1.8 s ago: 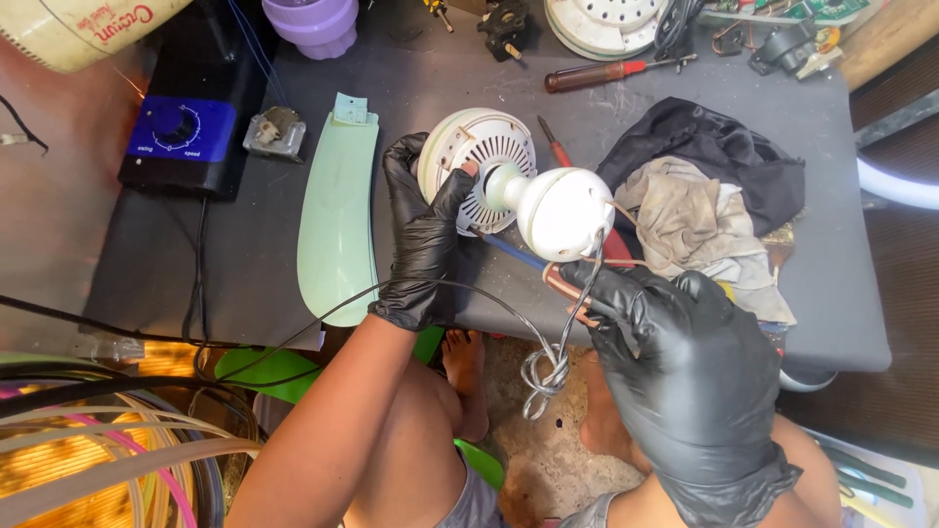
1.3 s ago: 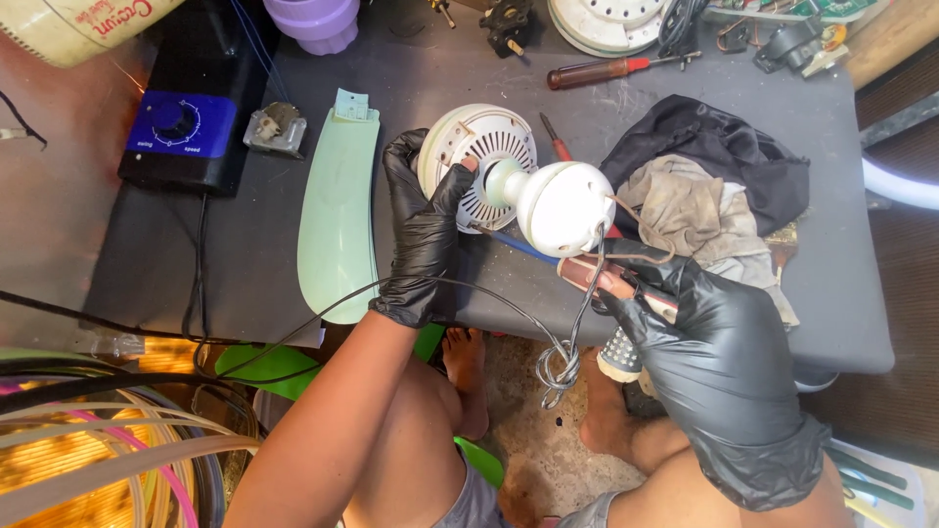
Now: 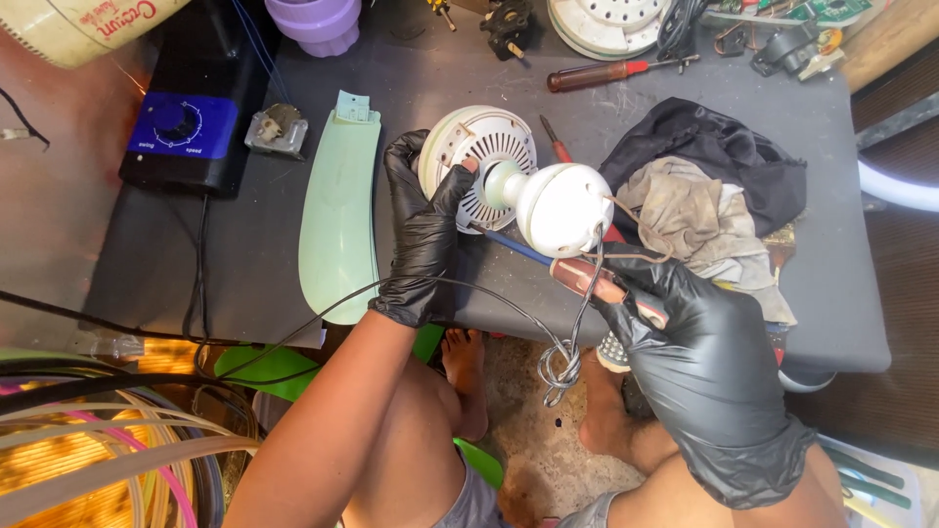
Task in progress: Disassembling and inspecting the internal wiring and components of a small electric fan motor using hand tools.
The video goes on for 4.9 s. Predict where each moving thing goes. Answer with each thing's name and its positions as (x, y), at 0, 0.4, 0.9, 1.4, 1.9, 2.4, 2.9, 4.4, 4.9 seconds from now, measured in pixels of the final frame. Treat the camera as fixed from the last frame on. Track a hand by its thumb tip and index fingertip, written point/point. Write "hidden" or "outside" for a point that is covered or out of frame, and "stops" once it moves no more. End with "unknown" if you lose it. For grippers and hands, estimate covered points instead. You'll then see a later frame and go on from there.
white fan motor with cord: (509, 186) (511, 186) (511, 184) (516, 190) (510, 187) (485, 175) (502, 194) (461, 193) (482, 181)
red and black T-grip screwdriver handle: (602, 287) (584, 286) (601, 291) (600, 289) (610, 284) (649, 289) (593, 307) (530, 255) (540, 270)
blue screwdriver shaft: (515, 246) (512, 243) (516, 246) (516, 247) (522, 239) (568, 242) (559, 276) hidden hidden
dirty beige rag: (701, 227) (701, 227) (701, 227) (701, 227) (701, 227) (701, 227) (701, 227) (701, 227) (702, 197)
left hand: (469, 163)/(433, 140) (471, 163)/(432, 140) (470, 163)/(431, 139) (474, 172)/(433, 143) (470, 163)/(432, 144) (455, 170)/(424, 115) (489, 155)/(445, 117) (432, 174)/(434, 157) (451, 152)/(457, 137)
right hand: (600, 283)/(575, 263) (612, 299)/(603, 266) (603, 289)/(580, 261) (611, 299)/(601, 270) (629, 285)/(604, 266) (642, 285)/(618, 263) (629, 345)/(619, 277) (521, 261)/(527, 239) (675, 230)/(694, 227)

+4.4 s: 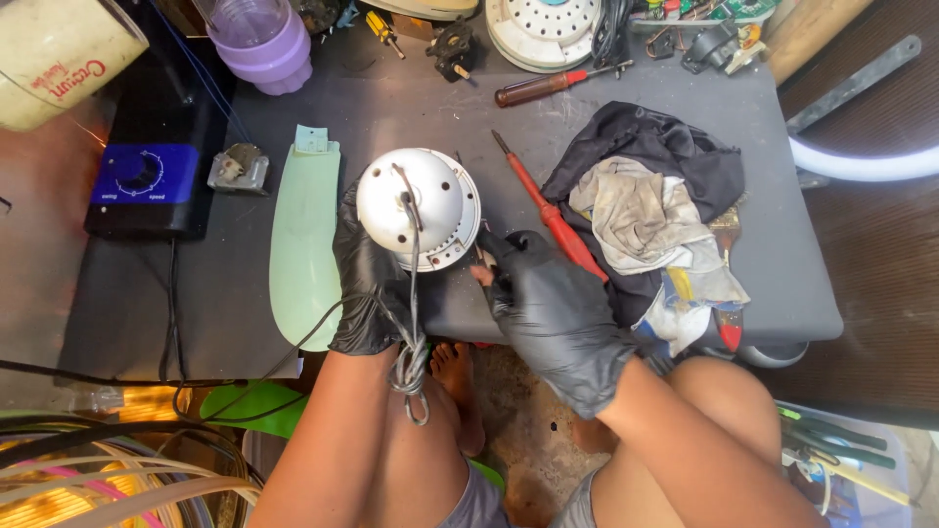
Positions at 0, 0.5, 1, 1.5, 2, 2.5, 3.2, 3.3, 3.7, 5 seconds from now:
white fan motor with cord: (417, 208) (435, 196) (455, 202) (454, 205) (438, 195) (459, 201) (444, 205) (448, 204) (464, 205) (452, 200)
dirty beige rag: (648, 230) (638, 189) (604, 179) (576, 200) (560, 227) (609, 281) (601, 286) stops
left hand: (386, 193)/(386, 177) (400, 171)/(406, 156) (422, 175)/(395, 153) (419, 177)/(398, 159) (401, 192)/(375, 162) (413, 163)/(381, 155) (394, 172)/(362, 164) (401, 171)/(365, 163) (419, 172)/(380, 161) (415, 171)/(382, 162)
right hand: (477, 268)/(482, 246) (619, 222)/(638, 218) (610, 192)/(616, 195) (545, 221)/(591, 242) (562, 253)/(495, 232) (493, 297)/(434, 279) (486, 279)/(444, 258) (483, 286)/(444, 264) (462, 290)/(430, 269) (452, 293)/(450, 270)

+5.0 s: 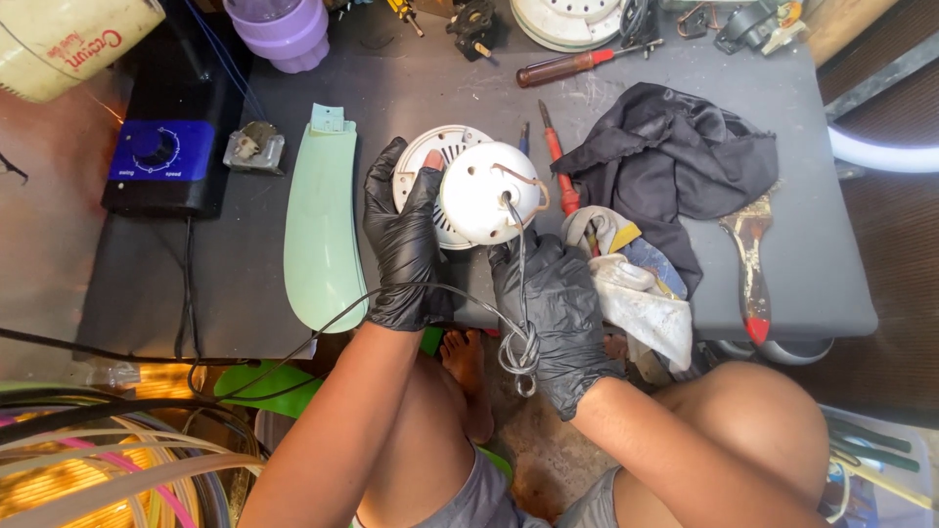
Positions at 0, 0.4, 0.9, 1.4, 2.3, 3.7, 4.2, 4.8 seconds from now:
right hand: (470, 283)/(469, 259) (475, 270)/(482, 246) (469, 278)/(485, 254) (521, 256)/(488, 223) (501, 258)/(512, 232) (487, 264)/(501, 235) (492, 263)/(506, 232) (473, 253)/(489, 220)

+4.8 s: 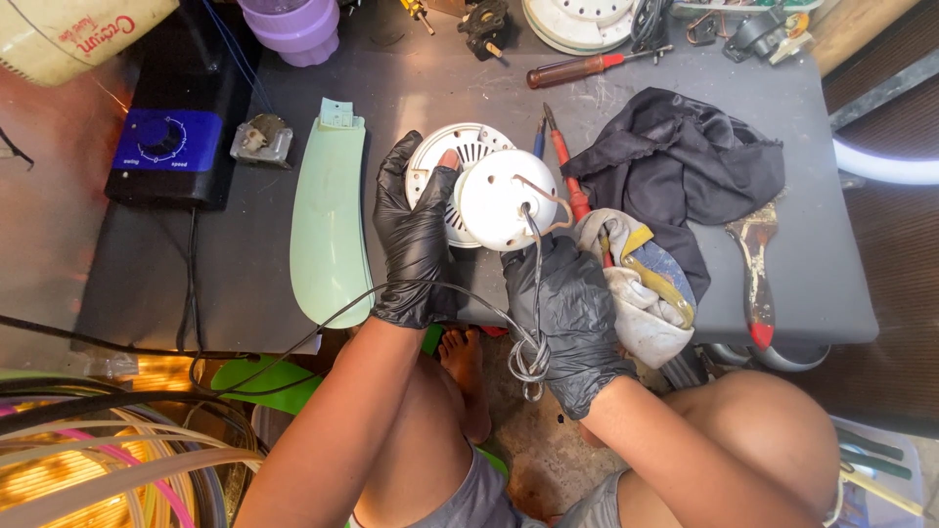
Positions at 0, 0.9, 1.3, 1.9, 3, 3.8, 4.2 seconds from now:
white fan motor with cord: (486, 189) (484, 183) (485, 185) (483, 188) (460, 183) (469, 185) (470, 186)
dirty beige rag: (640, 282) (640, 282) (640, 282) (640, 282) (651, 211) (643, 196) (643, 196)
left hand: (456, 155)/(416, 140) (451, 153)/(414, 139) (451, 151)/(414, 138) (449, 152)/(415, 138) (429, 158)/(408, 141) (440, 158)/(416, 138) (442, 155)/(418, 139)
right hand: (483, 251)/(500, 217) (484, 244)/(502, 208) (475, 245)/(494, 208) (478, 239)/(499, 199) (617, 221)/(649, 178) (575, 249)/(557, 240) (555, 263)/(554, 252)

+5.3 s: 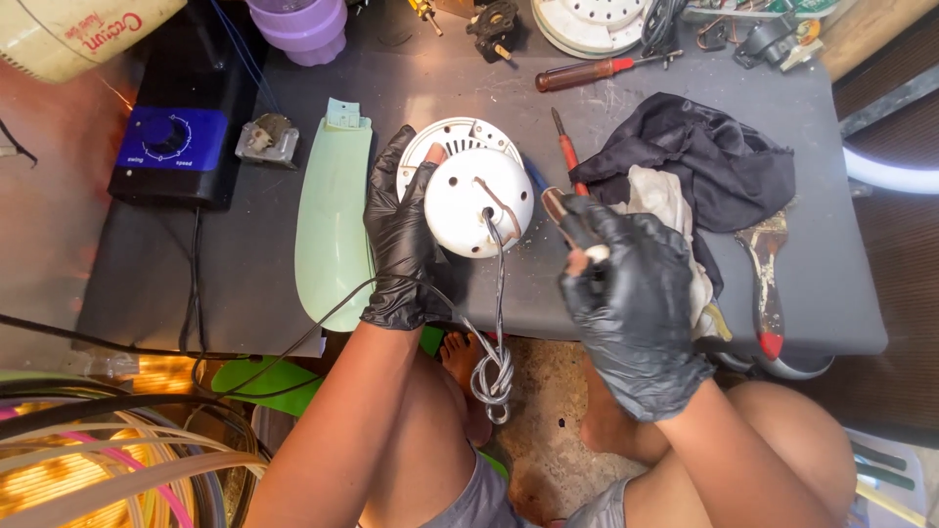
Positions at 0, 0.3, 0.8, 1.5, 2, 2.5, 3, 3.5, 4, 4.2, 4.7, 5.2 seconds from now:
white fan motor with cord: (468, 191) (441, 180) (467, 187) (478, 193) (487, 197) (495, 200) (490, 191) (484, 187) (496, 185) (497, 188) (501, 196) (495, 208)
red and black T-grip screwdriver handle: (572, 227) (667, 233) (642, 245) (622, 243) (605, 278) (598, 311) (590, 301) (645, 306) (630, 294) (626, 297) (613, 286) (627, 293)
blue screwdriver shaft: (534, 173) (550, 220) (548, 242) hidden hidden (492, 250) (533, 272) (557, 268) (551, 258) (552, 262) (540, 260) (527, 257)
left hand: (436, 156)/(412, 135) (408, 149)/(381, 132) (432, 153)/(396, 132) (443, 158)/(404, 135) (449, 159)/(405, 135) (464, 162)/(419, 131) (455, 157)/(412, 130) (452, 149)/(414, 127) (467, 145)/(425, 122) (470, 148)/(430, 122) (468, 155)/(423, 129) (478, 171)/(445, 143)
right hand: (571, 251)/(565, 198) (690, 215)/(700, 233) (667, 229)/(656, 227) (640, 228)/(637, 220) (601, 268)/(598, 263) (585, 311)/(576, 284) (586, 311)/(599, 289) (632, 299)/(623, 278) (616, 283)/(623, 281) (613, 290)/(607, 271) (598, 273)/(605, 267) (589, 299)/(587, 274)

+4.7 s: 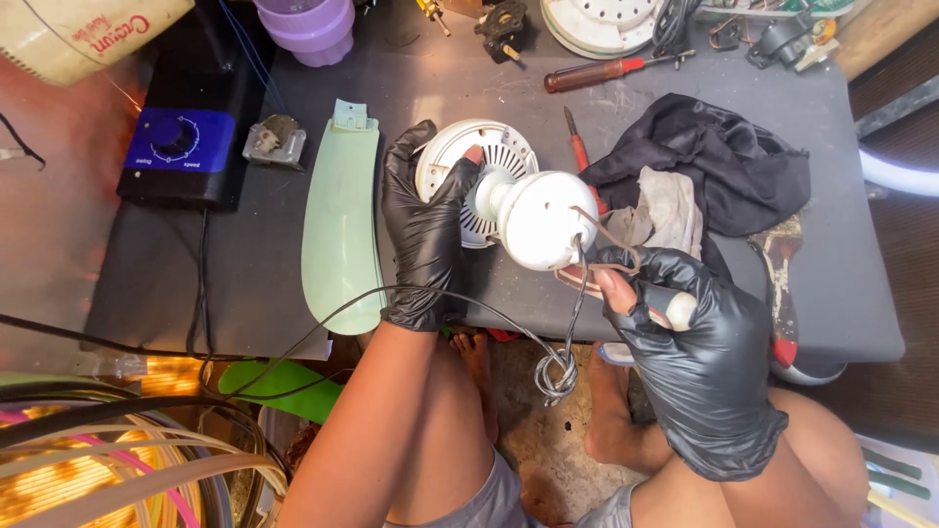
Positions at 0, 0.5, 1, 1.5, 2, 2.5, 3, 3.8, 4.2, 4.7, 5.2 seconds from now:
white fan motor with cord: (508, 198) (502, 210) (486, 187) (478, 190) (464, 164) (436, 157) stops
red and black T-grip screwdriver handle: (622, 290) (636, 297) (605, 306) (645, 303) (671, 242) (672, 251) (712, 240) (573, 220) (561, 235) (552, 275) (552, 275)
blue screwdriver shaft: (546, 264) (534, 261) (523, 258) (548, 262) (557, 239) (548, 234) (580, 247) (546, 167) (575, 207) (646, 206) (548, 144)
left hand: (474, 157)/(429, 130) (484, 173)/(451, 144) (460, 150)/(430, 131) (453, 149)/(434, 131) (424, 157)/(399, 137) (413, 187)/(394, 180) (524, 256)/(534, 246) (485, 215)/(504, 217) (503, 223)/(505, 213) (439, 191)/(447, 200) (464, 186)/(407, 145)
right hand: (607, 278)/(614, 271) (597, 304)/(595, 278) (603, 289)/(574, 277) (623, 298)/(611, 290) (670, 228)/(664, 260) (646, 246)/(668, 251) (736, 227)/(731, 234) (576, 262)/(558, 210) (528, 232)/(550, 200) (576, 214)/(555, 225) (538, 192)/(500, 190)

